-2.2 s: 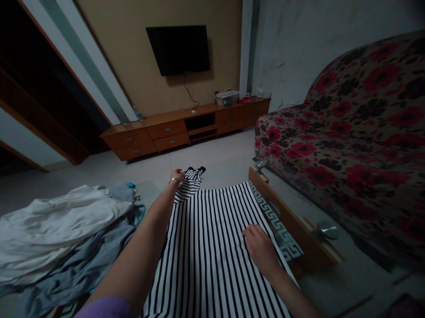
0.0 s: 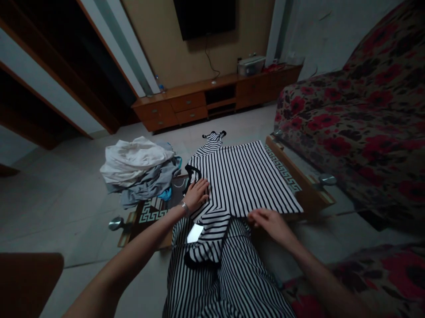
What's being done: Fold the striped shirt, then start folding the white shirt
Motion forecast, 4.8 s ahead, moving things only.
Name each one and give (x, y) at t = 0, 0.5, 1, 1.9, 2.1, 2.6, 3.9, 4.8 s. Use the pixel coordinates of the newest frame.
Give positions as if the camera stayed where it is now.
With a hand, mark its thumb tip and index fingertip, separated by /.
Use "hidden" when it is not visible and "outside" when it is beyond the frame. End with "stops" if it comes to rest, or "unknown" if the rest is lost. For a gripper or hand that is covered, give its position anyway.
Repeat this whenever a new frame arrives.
black-and-white striped shirt: (232, 181) (229, 186) (223, 193) (227, 194) (229, 198) (228, 201) (218, 193) (227, 224)
left hand: (206, 195)/(210, 184) (198, 208)/(202, 198) (199, 222)/(202, 206) (225, 296)/(229, 278) (218, 299)/(220, 282) outside/(227, 309) (210, 257)/(229, 248) (200, 286)/(216, 281)
right hand: (253, 215)/(249, 218) (214, 256)/(216, 245) (264, 280)/(262, 262) (241, 285)/(242, 254) (257, 276)/(250, 261) (293, 298)/(273, 274) (266, 260)/(254, 239) (336, 270)/(324, 265)

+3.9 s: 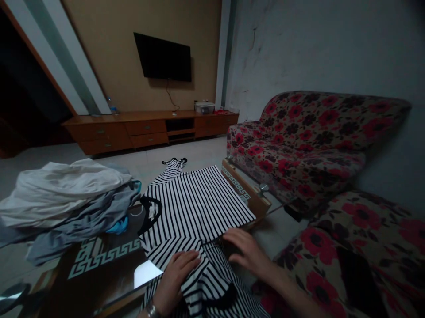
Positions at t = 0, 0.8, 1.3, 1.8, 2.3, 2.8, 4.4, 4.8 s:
black-and-white striped shirt: (189, 208) (200, 233) (204, 213) (197, 208) (202, 209) (206, 209) (199, 214) (198, 217)
left hand: (184, 280)/(203, 261) (178, 304)/(194, 292) unknown
right hand: (235, 257)/(223, 240) (277, 245)/(271, 245) (271, 207)/(267, 207) (231, 180)/(231, 181) (231, 183)/(231, 184) (231, 184)/(232, 185) (234, 185)/(235, 184) (242, 210)/(244, 203)

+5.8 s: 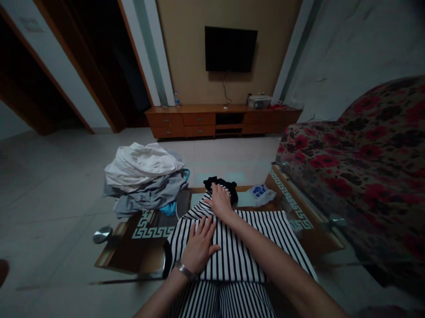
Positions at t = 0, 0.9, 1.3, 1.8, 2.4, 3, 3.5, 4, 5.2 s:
black-and-white striped shirt: (236, 246) (224, 246) (225, 246) (226, 248) (227, 245) (226, 244) stops
left hand: (218, 245)/(218, 224) (217, 247)/(213, 225) (218, 247)/(213, 226) (219, 209)/(221, 202) (226, 217)/(220, 201) (221, 210)/(219, 200) (213, 207)/(217, 201) (217, 206)/(216, 198) (218, 206)/(219, 200)
right hand: (211, 195)/(215, 185) (213, 172)/(213, 171) (218, 170)/(221, 174) (214, 182)/(214, 177) (215, 182)/(214, 180) (220, 177)/(217, 176) (216, 175)/(215, 173) (225, 175)/(223, 176) (219, 180)/(217, 179)

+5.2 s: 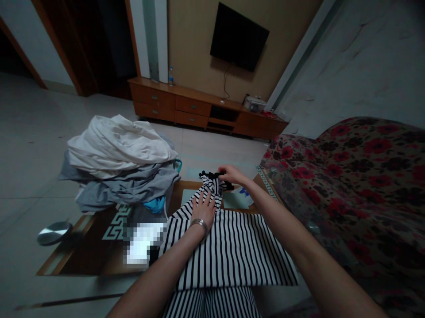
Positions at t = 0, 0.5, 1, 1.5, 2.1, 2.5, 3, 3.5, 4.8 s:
right hand: (220, 179)/(217, 178) (215, 187)/(219, 190) unknown

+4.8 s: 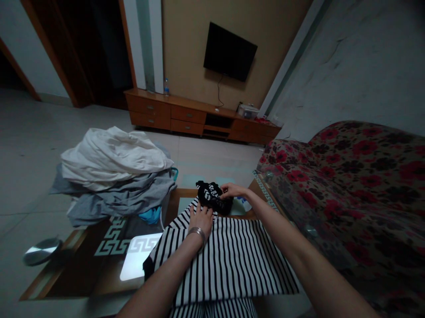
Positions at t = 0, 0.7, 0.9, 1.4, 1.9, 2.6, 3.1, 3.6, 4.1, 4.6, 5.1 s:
black-and-white striped shirt: (220, 256) (221, 258) (219, 255) (218, 256) (220, 257) (218, 259) (215, 257) (219, 256) (237, 259) (235, 253) (230, 256)
left hand: (213, 215)/(214, 211) (212, 215)/(214, 209) (213, 215)/(213, 209) (214, 214)/(214, 206) (219, 218)/(219, 209) (220, 219)/(213, 207) (212, 207)/(206, 197) (216, 247)/(220, 230) (215, 253)/(220, 236) (203, 259)/(199, 252) (192, 261)/(182, 260)
right hand: (223, 199)/(223, 197) (231, 193)/(229, 190) (215, 202)/(214, 191) (228, 185)/(230, 183) (223, 187)/(224, 183) (203, 198)/(203, 183) (212, 183)/(216, 178) (215, 191)/(217, 186) (218, 206)/(211, 203) (246, 282)/(238, 283) (250, 253)/(242, 251)

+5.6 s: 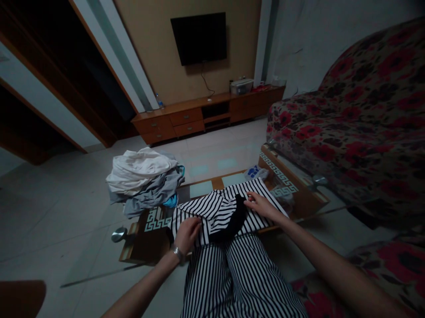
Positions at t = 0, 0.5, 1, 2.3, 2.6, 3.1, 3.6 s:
left hand: (201, 225)/(203, 223) (215, 240)/(223, 231) (229, 230)/(233, 226) (230, 234)/(233, 231) (229, 235)/(234, 229) (222, 216)/(223, 205) (222, 220)/(221, 206)
right hand: (247, 201)/(246, 192) (241, 199)/(236, 196) (234, 198)/(235, 194) (233, 189)/(232, 188) (237, 190)/(235, 187) (225, 200)/(222, 196) (214, 198)/(210, 194)

